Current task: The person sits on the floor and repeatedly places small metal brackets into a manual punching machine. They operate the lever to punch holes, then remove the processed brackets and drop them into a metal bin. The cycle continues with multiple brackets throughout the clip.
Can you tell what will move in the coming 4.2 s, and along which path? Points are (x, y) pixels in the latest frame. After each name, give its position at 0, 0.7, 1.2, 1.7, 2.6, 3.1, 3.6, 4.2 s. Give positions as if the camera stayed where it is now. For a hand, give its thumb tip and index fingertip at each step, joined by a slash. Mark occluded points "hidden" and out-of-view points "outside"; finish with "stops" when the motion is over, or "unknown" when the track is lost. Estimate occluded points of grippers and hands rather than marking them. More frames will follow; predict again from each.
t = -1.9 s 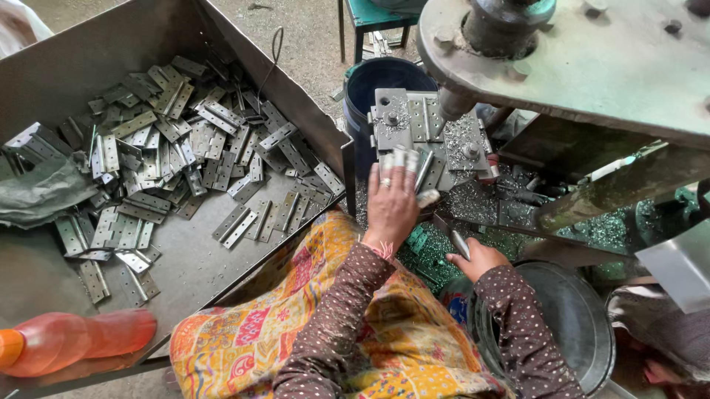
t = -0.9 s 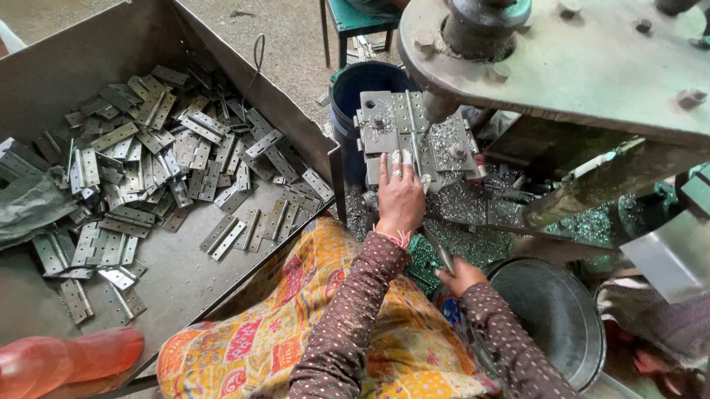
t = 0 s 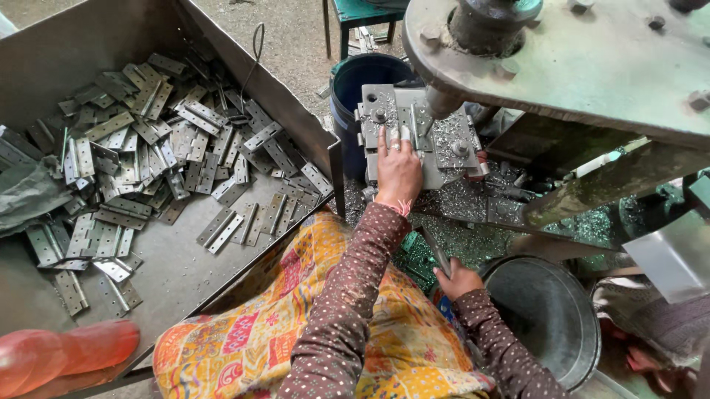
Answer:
metal machine lever handle: (440, 257) (445, 253) (455, 237) (452, 239) (443, 255) (448, 248) (453, 237) (452, 244)
steel hinge bracket: (414, 125) (414, 111) (434, 187) (385, 152) (418, 143) (419, 135) (419, 121) (417, 107)
left hand: (414, 153)/(406, 143) (415, 146)/(408, 152) (430, 206)/(428, 193) (419, 180)/(417, 161) (424, 166)/(413, 148) (421, 160)/(414, 142) (419, 154)/(411, 149) (419, 144)/(412, 140)
right hand: (434, 265)/(449, 263) (435, 263)/(449, 262) (445, 240)/(459, 228) (444, 241)/(457, 231) (436, 264)/(450, 263) (441, 259)/(457, 257) (442, 254)/(465, 252) (441, 256)/(459, 257)

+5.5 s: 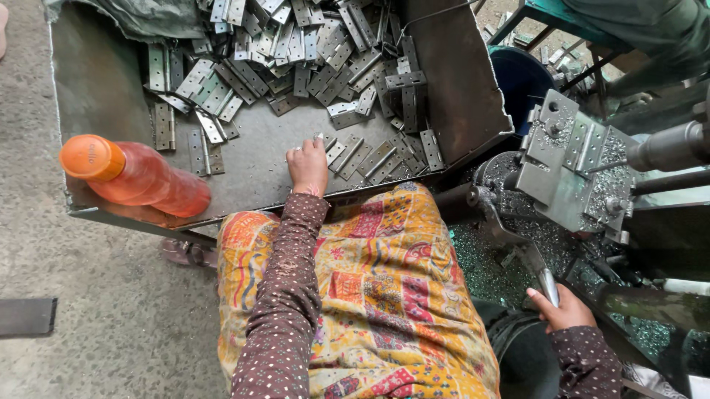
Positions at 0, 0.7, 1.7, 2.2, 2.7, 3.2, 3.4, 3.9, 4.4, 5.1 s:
metal machine lever handle: (548, 285) (549, 284) (539, 287) (534, 292) (516, 295) (506, 295) (524, 292) (518, 296) (508, 297) (533, 294)
steel hinge bracket: (585, 147) (585, 147) (585, 147) (585, 147) (590, 143) (594, 140) (591, 141) (594, 135) hidden hidden
steel hinge bracket: (330, 150) (323, 173) (602, 205) (612, 203) (607, 195) (611, 191) (608, 190) (609, 183) (618, 169) (617, 185)
left hand: (317, 152)/(319, 145) (314, 144)/(313, 134) (547, 194)/(555, 171) (576, 221)/(575, 199) (569, 214)/(569, 195) (564, 217)/(568, 198) (566, 215)/(565, 200) (571, 204)/(562, 200) (573, 202)/(560, 200) (577, 217)/(558, 211)
right hand: (530, 291)/(540, 297) (530, 291)/(540, 296) (524, 292)/(540, 298) (520, 296)/(539, 302) (502, 299)/(513, 308) (491, 301)/(502, 306) (508, 299)/(525, 307) (507, 299)/(520, 307) (498, 301)/(513, 307) (524, 299)/(536, 300)

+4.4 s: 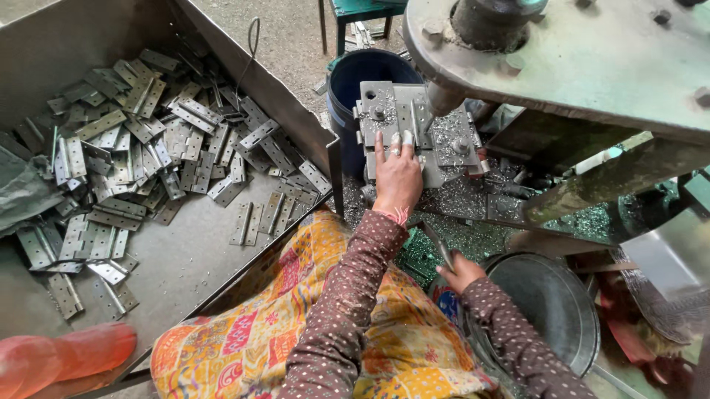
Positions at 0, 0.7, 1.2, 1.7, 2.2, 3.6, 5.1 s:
metal machine lever handle: (445, 255) (451, 245) (452, 242) (452, 243) (448, 251) (445, 256) (454, 234)
steel hinge bracket: (414, 122) (414, 134) (430, 173) (401, 155) (414, 148) (411, 124) (410, 112)
steel hinge bracket: (246, 224) (246, 224) (246, 224) (246, 224) (246, 224) (246, 224) (231, 247)
left hand: (417, 159)/(412, 162) (424, 170)/(412, 172) (440, 183)/(432, 177) (409, 176)/(383, 163) (414, 172)/(410, 147) (415, 165)/(410, 166) (215, 236)/(215, 228)
right hand: (439, 264)/(455, 260) (444, 254)/(458, 247) (445, 248)/(457, 240) (443, 249)/(457, 239) (439, 260)/(454, 249) (436, 265)/(451, 264) (443, 249)/(458, 252)

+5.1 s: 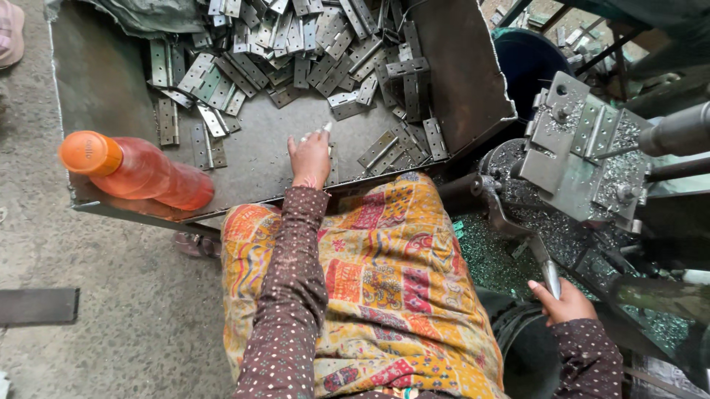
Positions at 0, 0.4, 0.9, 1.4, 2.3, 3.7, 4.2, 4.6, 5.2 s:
metal machine lever handle: (550, 276) (549, 277) (538, 282) (538, 284) (517, 286) (525, 283) (545, 279) (543, 282) (540, 284)
steel hinge bracket: (595, 131) (595, 131) (595, 131) (595, 131) (609, 113) hidden hidden hidden hidden
steel hinge bracket: (330, 164) (322, 172) (552, 163) (611, 207) (624, 169) (632, 146) (653, 248) (595, 176) (618, 191)
left hand: (321, 146)/(324, 138) (313, 150)/(315, 149) (504, 142)/(501, 129) (576, 235)/(561, 213) (580, 190)/(580, 176) (584, 181)/(560, 184) (590, 239)/(602, 227) (567, 207)/(591, 186) (583, 208)/(582, 177)
right hand: (531, 283)/(540, 293) (528, 281)/(539, 289) (522, 286)/(539, 293) (520, 287)/(538, 296) (508, 289)/(521, 295) (514, 287)/(526, 295) (535, 286)/(549, 288) (531, 285)/(547, 288) (526, 288)/(542, 293)

